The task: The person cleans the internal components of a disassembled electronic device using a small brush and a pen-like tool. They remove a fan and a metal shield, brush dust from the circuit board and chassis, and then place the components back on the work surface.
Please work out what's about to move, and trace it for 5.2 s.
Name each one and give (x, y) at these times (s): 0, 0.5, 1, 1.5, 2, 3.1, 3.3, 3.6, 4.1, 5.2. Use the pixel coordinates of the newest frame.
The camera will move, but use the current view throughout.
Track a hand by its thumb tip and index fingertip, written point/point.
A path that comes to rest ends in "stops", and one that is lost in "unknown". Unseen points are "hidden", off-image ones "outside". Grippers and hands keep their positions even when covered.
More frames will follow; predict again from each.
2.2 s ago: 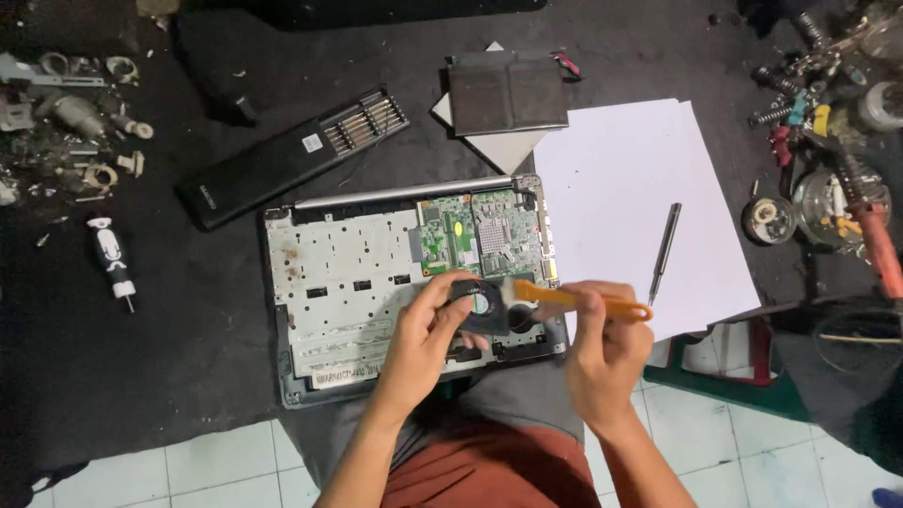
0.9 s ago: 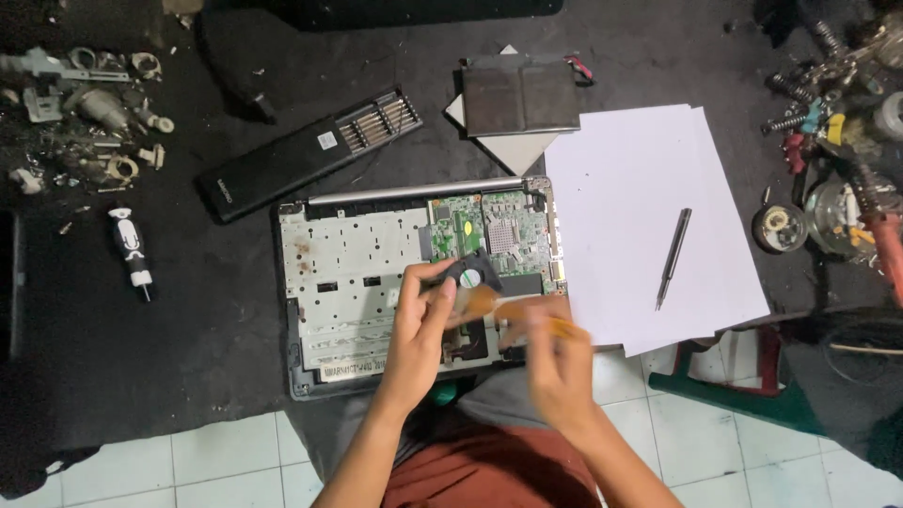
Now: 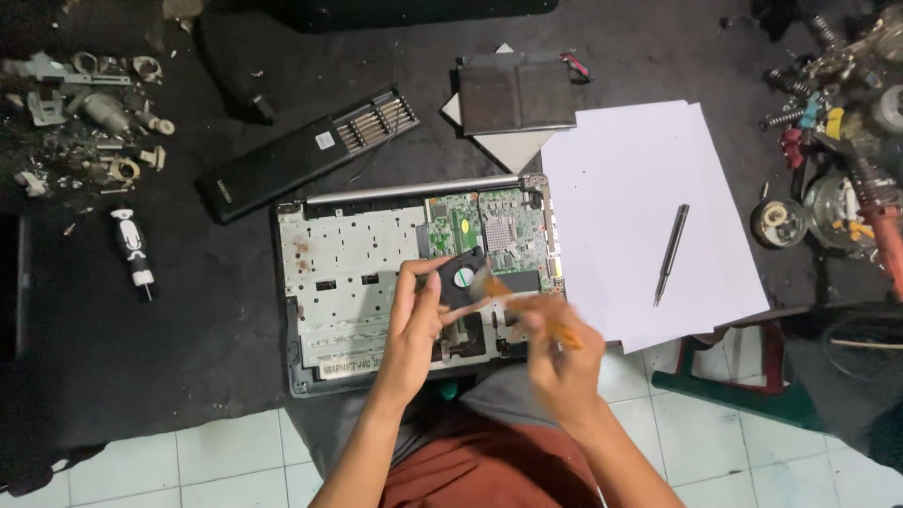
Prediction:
small laptop cooling fan: (463, 278) (455, 281) (441, 321) (447, 332) (443, 329) (458, 336) (460, 339) (455, 338) (442, 331) (634, 141)
small orange brush: (529, 310) (553, 323) (529, 350) (534, 373) (493, 397) (521, 362) (522, 363) (536, 329) (621, 426) (578, 407)
left hand: (434, 281)/(452, 271) (424, 279)/(442, 267) (391, 286)/(490, 270) (397, 299)/(501, 274) (389, 298)/(490, 272) (408, 312)/(490, 274) (416, 319)/(491, 278) (410, 319)/(480, 276) (390, 276)/(463, 276) (627, 149)/(634, 118)
right hand: (532, 318)/(518, 336) (571, 312)/(547, 313) (543, 345)/(524, 352) (554, 362)/(532, 383) (509, 386)/(493, 404) (531, 347)/(512, 344) (530, 347)/(510, 352) (547, 314)/(532, 326) (591, 384)/(604, 441) (558, 367)/(562, 405)

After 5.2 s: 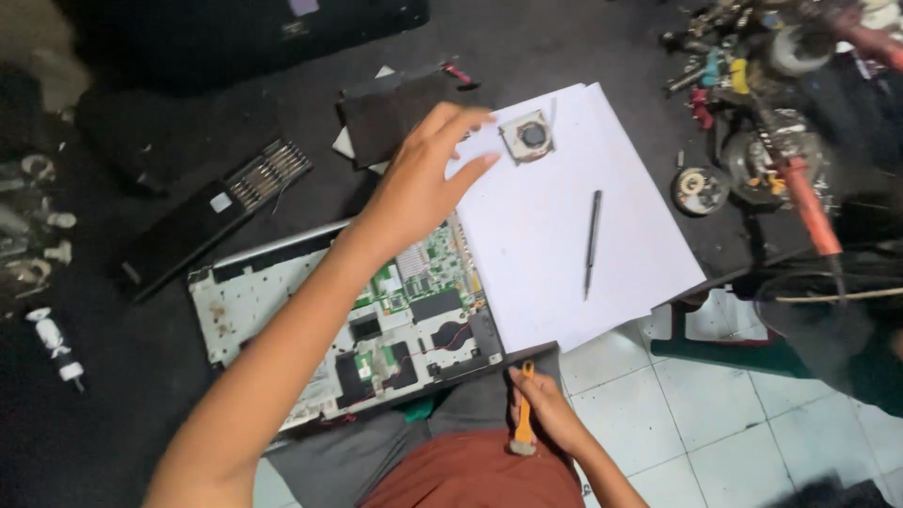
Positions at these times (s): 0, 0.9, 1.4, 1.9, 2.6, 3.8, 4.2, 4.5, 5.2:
small orange brush: (525, 411) (506, 288) stops
black pen-style screwdriver: (591, 243) (591, 243) (591, 243) (591, 243) (591, 243) (591, 243) (591, 243) (588, 236) (533, 288)
left hand: (492, 158)/(495, 125) (282, 349)/(290, 336) (267, 342)/(273, 329) (287, 340)/(285, 327) (470, 356)/(456, 315) (470, 351)/(462, 319) (459, 338)/(451, 332) (449, 338)/(445, 337) (452, 338)/(451, 323)
right hand: (511, 370)/(520, 407) (537, 248)/(556, 217) (493, 324)/(494, 310) (483, 324)/(480, 308) (487, 324)/(481, 307) (483, 327)/(475, 314) (569, 259)/(589, 274) (573, 253)/(598, 241) (513, 317)/(575, 238)

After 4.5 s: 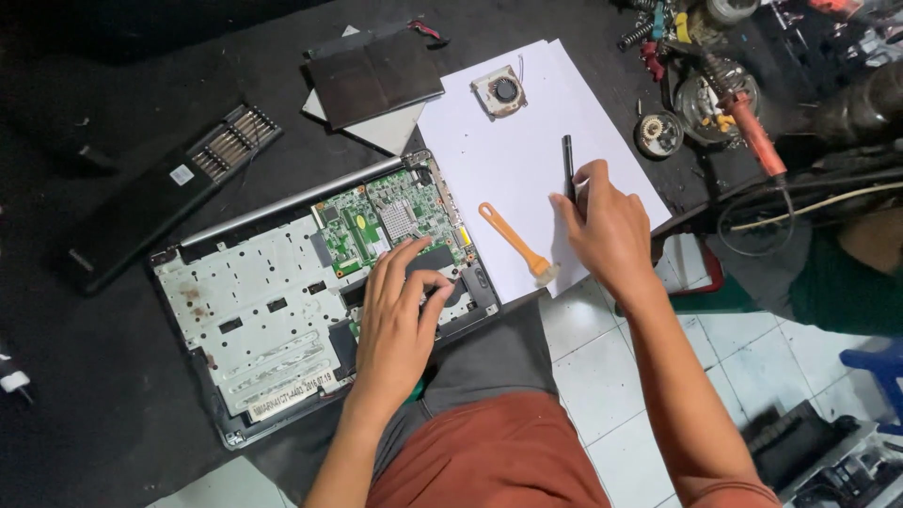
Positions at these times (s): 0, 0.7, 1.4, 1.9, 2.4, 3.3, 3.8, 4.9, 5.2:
black pen-style screwdriver: (570, 181) (519, 223) (488, 234) (484, 244) (484, 231) (500, 236) (517, 233) (676, 239) (692, 259)
left hand: (450, 288)/(445, 290) (453, 288)/(450, 275) (453, 289)/(451, 276) (453, 288)/(452, 275) (454, 290)/(455, 276) (453, 291)/(456, 277) (446, 279)/(452, 270) (489, 152)/(481, 150) (487, 146)/(470, 137)
right hand: (557, 199)/(579, 185) (512, 259)/(567, 171) (493, 258)/(539, 203) (483, 259)/(516, 233) (493, 263)/(517, 243) (492, 258)/(533, 237) (503, 258)/(543, 231) (594, 270)/(684, 238) (612, 286)/(697, 258)

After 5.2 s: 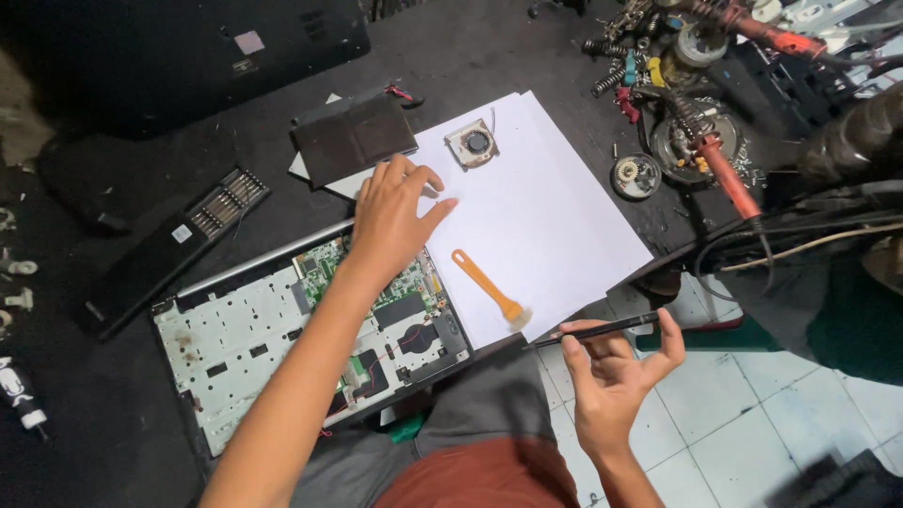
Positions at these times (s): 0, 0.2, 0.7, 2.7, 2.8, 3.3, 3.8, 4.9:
black pen-style screwdriver: (598, 330) (588, 331) (291, 449) (294, 405) (291, 407) (252, 438) (251, 439) (225, 503)
left hand: (453, 201)/(438, 193) (388, 222)/(385, 218) (223, 484)/(160, 422) (225, 429)/(229, 407) (277, 465)/(234, 407) (253, 467)/(164, 413) stops
right hand: (570, 340)/(650, 314) (559, 342)/(641, 316) (291, 467)/(294, 431) (294, 432)/(306, 374) (289, 428)/(306, 369) (264, 448)/(244, 426) (267, 446)/(238, 423) (258, 481)/outside

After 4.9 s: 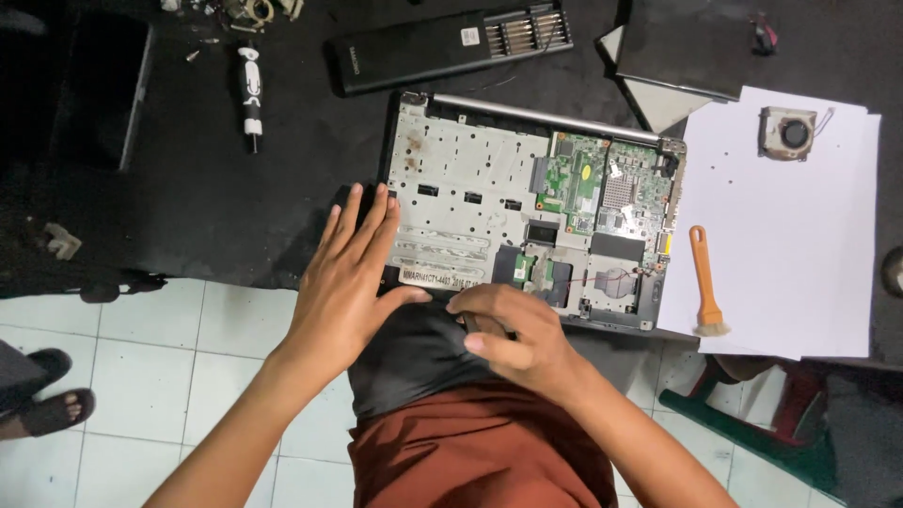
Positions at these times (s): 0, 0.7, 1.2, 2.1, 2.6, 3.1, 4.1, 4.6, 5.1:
black pen-style screwdriver: (463, 319) (475, 307) (489, 309) (681, 319) (808, 395) (830, 386) (742, 288) (761, 287) (767, 197)
black L-shaped speaker module: (648, 299) (648, 299) (648, 299) (648, 299) (648, 299) (648, 299) (651, 297) (660, 313) (661, 224)
left hand: (427, 294)/(397, 199) (430, 294)/(407, 195) (429, 293)/(413, 200) (521, 324)/(529, 323) (750, 214)/(743, 213) (707, 235)/(707, 218) (641, 281)/(657, 275) (495, 257)/(499, 247) (395, 267)/(366, 260)
right hand: (475, 316)/(469, 340) (466, 322)/(478, 302) (470, 309)/(488, 316) (613, 313)/(775, 302) (742, 388)/(856, 401) (777, 386)/(865, 372) (646, 298)/(673, 304) (660, 304)/(690, 319) (662, 239)/(693, 216)

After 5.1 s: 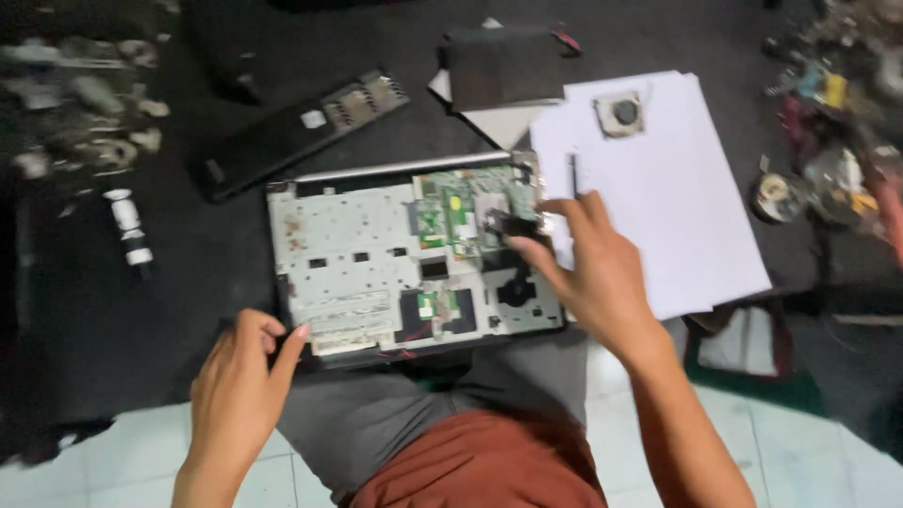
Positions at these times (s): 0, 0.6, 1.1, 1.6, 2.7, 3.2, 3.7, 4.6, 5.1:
small orange brush: (594, 255) (594, 255) (584, 250) (553, 282) (469, 319) (470, 297) (506, 280) (456, 264) (459, 263)
black pen-style screwdriver: (574, 183) (657, 214) (602, 241) stops
long black speaker module: (286, 310) (267, 301) (363, 300) (394, 301) (382, 310) (404, 312) (404, 315) (465, 354) (458, 366)
left hand: (303, 338)/(275, 340) (288, 330)/(258, 346) (349, 295)/(355, 289) (396, 312)/(390, 304) (373, 308)/(389, 308) (424, 323)/(418, 278) (408, 323)/(406, 296) (478, 355)/(479, 353) (464, 343)/(461, 359)
right hand: (518, 242)/(542, 212) (616, 252)/(629, 203) (583, 264)/(608, 264) (551, 285)/(544, 288) (465, 318)/(464, 320) (470, 303)/(465, 299) (508, 283)/(504, 290) (460, 266)/(453, 268) (462, 267)/(455, 269)

